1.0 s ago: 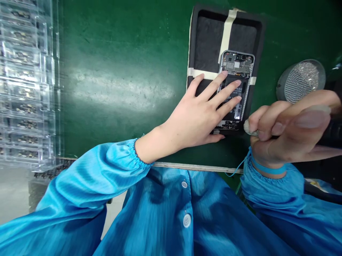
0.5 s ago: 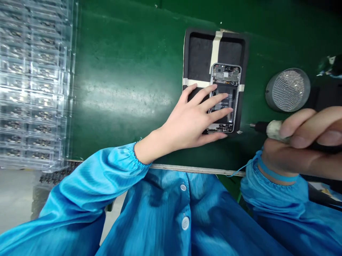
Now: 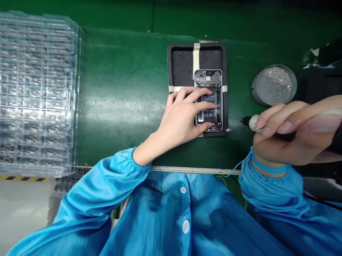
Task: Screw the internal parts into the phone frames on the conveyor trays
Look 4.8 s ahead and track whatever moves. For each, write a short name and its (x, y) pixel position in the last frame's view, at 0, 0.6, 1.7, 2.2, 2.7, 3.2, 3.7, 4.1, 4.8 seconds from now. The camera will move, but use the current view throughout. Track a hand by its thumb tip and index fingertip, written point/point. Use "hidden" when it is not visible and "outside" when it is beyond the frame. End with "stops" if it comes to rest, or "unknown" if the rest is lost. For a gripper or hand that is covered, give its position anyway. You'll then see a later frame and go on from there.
black electric screwdriver: hidden (336, 140) outside outside outside hidden hidden hidden outside
taped black tray with phone: (198, 89) (198, 89) outside hidden hidden hidden hidden hidden hidden
black foam tray with phone frame: hidden hidden hidden hidden hidden outside (177, 126) (180, 129) (184, 140)
black foam tray with phone frame: hidden hidden hidden hidden outside (340, 140) (166, 132) (173, 139) (181, 144)
left hand: (204, 123)/(214, 108) (204, 122)/(214, 108) (214, 29)/(222, 9) unknown

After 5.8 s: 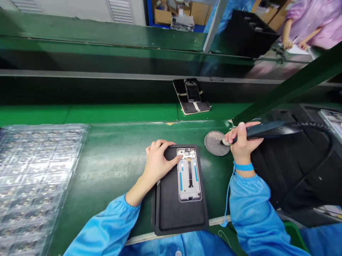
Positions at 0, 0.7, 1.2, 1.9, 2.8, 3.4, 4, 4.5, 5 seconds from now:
black electric screwdriver: (265, 131) (258, 128) (238, 135) (219, 131) hidden hidden (256, 151) (263, 147) (261, 145)
small black phone component: hidden hidden hidden hidden hidden outside (164, 192) (198, 195) (200, 199)
left hand: (179, 156)/(175, 146) (179, 156)/(176, 146) (181, 160)/(178, 149) (184, 159)/(180, 149) (79, 191)/(86, 189) outside (157, 193)/(166, 181) (193, 191)/(196, 193) (196, 195)/(195, 189)
right hand: (239, 123)/(245, 128) (233, 122)/(239, 126) (205, 136)/(215, 134) (187, 137)/(200, 136) unknown

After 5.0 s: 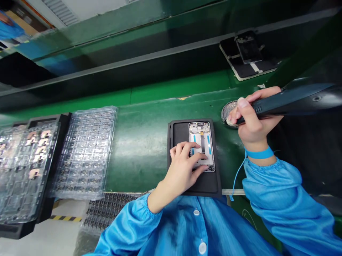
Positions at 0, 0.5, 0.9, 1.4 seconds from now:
black electric screwdriver: (289, 102) (315, 81) (303, 84) (297, 85)
black foam tray with phone frame: (195, 157) (192, 138) stops
black foam tray with phone frame: (193, 159) (191, 140) stops
small black phone component: (209, 169) (206, 146) stops
left hand: (206, 165)/(206, 160) (201, 144)/(200, 136) (200, 143)/(201, 132) (200, 144)/(202, 133)
right hand: (237, 99)/(251, 103) (272, 78)/(283, 86) (260, 82)/(269, 91) (253, 85)/(265, 94)

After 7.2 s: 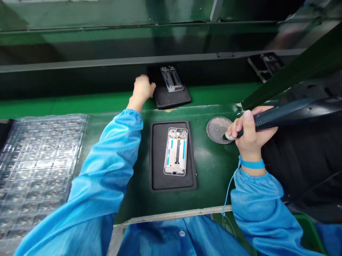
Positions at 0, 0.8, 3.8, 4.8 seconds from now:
black electric screwdriver: (283, 115) (266, 118) hidden (244, 139)
black foam tray with phone frame: (172, 156) (178, 172) stops
small black phone component: hidden hidden (105, 191) (185, 188)
right hand: (245, 111)/(252, 116) (235, 116)/(245, 118) unknown

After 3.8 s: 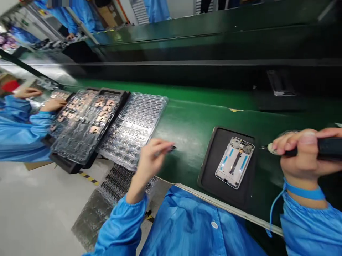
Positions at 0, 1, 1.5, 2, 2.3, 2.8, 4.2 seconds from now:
black foam tray with phone frame: (230, 168) (230, 168) (230, 168) (230, 168) (230, 168) (227, 156) (239, 145)
small black phone component: (172, 148) (231, 181) (228, 184) (227, 185) (228, 185) (232, 169) (245, 159)
left hand: (166, 148)/(172, 144) (232, 184)/(229, 179) (226, 185)/(225, 184) (223, 184)/(227, 180) (224, 184)/(226, 183) (226, 168)/(229, 163) (238, 155)/(241, 157)

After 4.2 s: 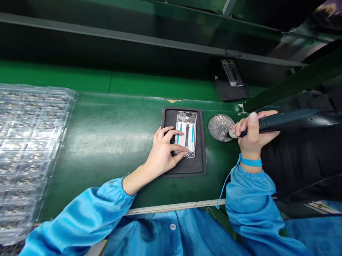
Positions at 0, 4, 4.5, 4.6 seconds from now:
black electric screwdriver: (283, 121) outside outside (339, 222)
left hand: (184, 152)/(187, 153) outside/(317, 105) unknown
right hand: (251, 113)/(257, 120) outside unknown

